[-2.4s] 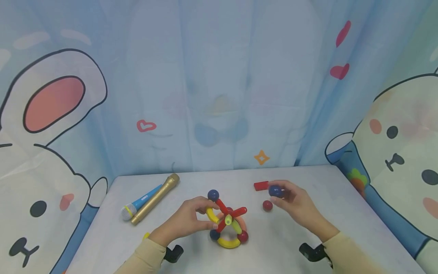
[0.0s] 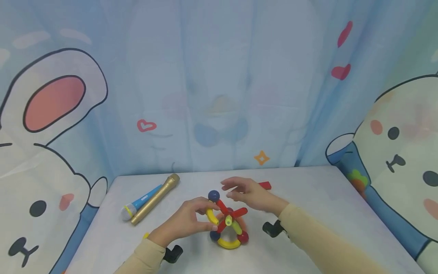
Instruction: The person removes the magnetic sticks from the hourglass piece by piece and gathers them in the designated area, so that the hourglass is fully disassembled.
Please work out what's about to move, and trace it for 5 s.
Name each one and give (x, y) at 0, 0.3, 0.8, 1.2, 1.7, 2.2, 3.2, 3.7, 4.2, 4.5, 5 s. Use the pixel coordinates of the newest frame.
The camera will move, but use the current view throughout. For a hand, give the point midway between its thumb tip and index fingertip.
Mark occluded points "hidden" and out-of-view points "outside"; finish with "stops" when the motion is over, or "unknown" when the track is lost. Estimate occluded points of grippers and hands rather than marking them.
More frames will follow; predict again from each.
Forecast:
yellow curved magnetic stick: (212, 216) (212, 216) (212, 216) (212, 216) (210, 217) (190, 227) (168, 242) (164, 246) (162, 242) stops
left hand: (231, 215) (231, 215) (231, 215) (232, 215) (230, 215) (210, 225) (188, 240) (184, 246) (218, 220) (237, 214) (238, 212)
right hand: (237, 190) (227, 195) (226, 194) (227, 195) (228, 194) stops

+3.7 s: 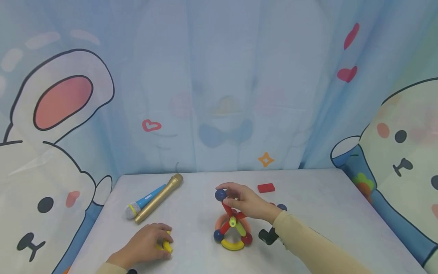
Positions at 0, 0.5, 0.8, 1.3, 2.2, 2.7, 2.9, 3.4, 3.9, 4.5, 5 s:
blue magnetic ball: (220, 195) (221, 195) (222, 194) (221, 194) (222, 195) (227, 182) (256, 182) (294, 207) (290, 208) stops
left hand: (187, 246) (221, 221) (240, 215) (241, 213) (244, 208) (244, 209) (244, 210) (244, 210) (243, 214) (247, 217) (246, 217)
right hand: (232, 195) (233, 194) (234, 194) (233, 193) (234, 193) (239, 181) (265, 182) (301, 205) (299, 206) (302, 207) (269, 207)

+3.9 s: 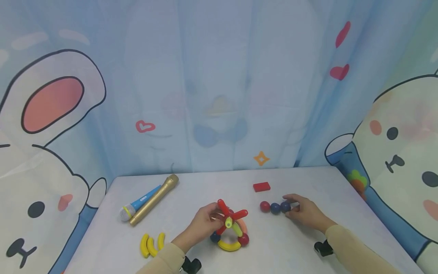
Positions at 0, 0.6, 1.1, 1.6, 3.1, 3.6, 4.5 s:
red magnetic stick: (240, 215) (240, 215) (240, 215) (236, 215) (277, 231) stops
right hand: (295, 204) (298, 205) (265, 206) (242, 213) (287, 230) (262, 222) (240, 215)

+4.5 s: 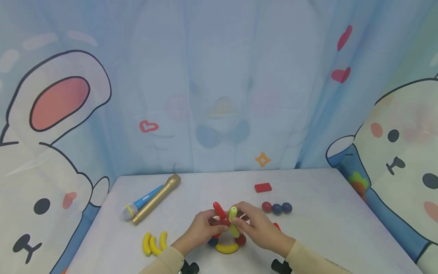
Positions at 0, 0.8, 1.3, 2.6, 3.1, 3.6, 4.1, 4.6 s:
lime green magnetic stick: (233, 214) (289, 230) (285, 232) hidden hidden (285, 231) stops
red magnetic stick: (219, 210) (219, 210) (219, 210) (218, 209) (221, 204) (260, 206) (294, 232) (292, 232)
right hand: (242, 215) (295, 227) (292, 230) (230, 209) (233, 200) (269, 204) (301, 230) (299, 230)

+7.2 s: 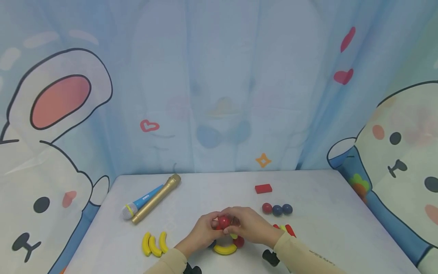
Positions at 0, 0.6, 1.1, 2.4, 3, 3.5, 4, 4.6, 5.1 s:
red magnetic ball: (224, 221) (224, 221) (227, 216) (298, 209) stops
right hand: (233, 221) (234, 221) (235, 216) (305, 207) (307, 208) (308, 205) (244, 228) stops

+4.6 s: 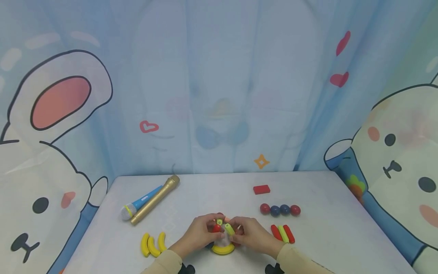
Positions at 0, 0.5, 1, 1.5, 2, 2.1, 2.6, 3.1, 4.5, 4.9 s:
lime green magnetic stick: (230, 230) (232, 228) (236, 223) (293, 219) (311, 230) stops
lime green magnetic stick: (220, 221) (220, 222) (219, 222) (219, 222) (219, 222) (219, 222) (219, 222) (219, 222) (225, 222) (229, 217)
left hand: (237, 223) (237, 223) (237, 223) (237, 224) (237, 224) (237, 224) (237, 224) (236, 223) (228, 230) (229, 230)
right hand: (239, 229) (242, 230) (245, 220) (298, 217) (314, 227) (314, 227) (315, 223) (245, 211) (236, 222) (239, 220)

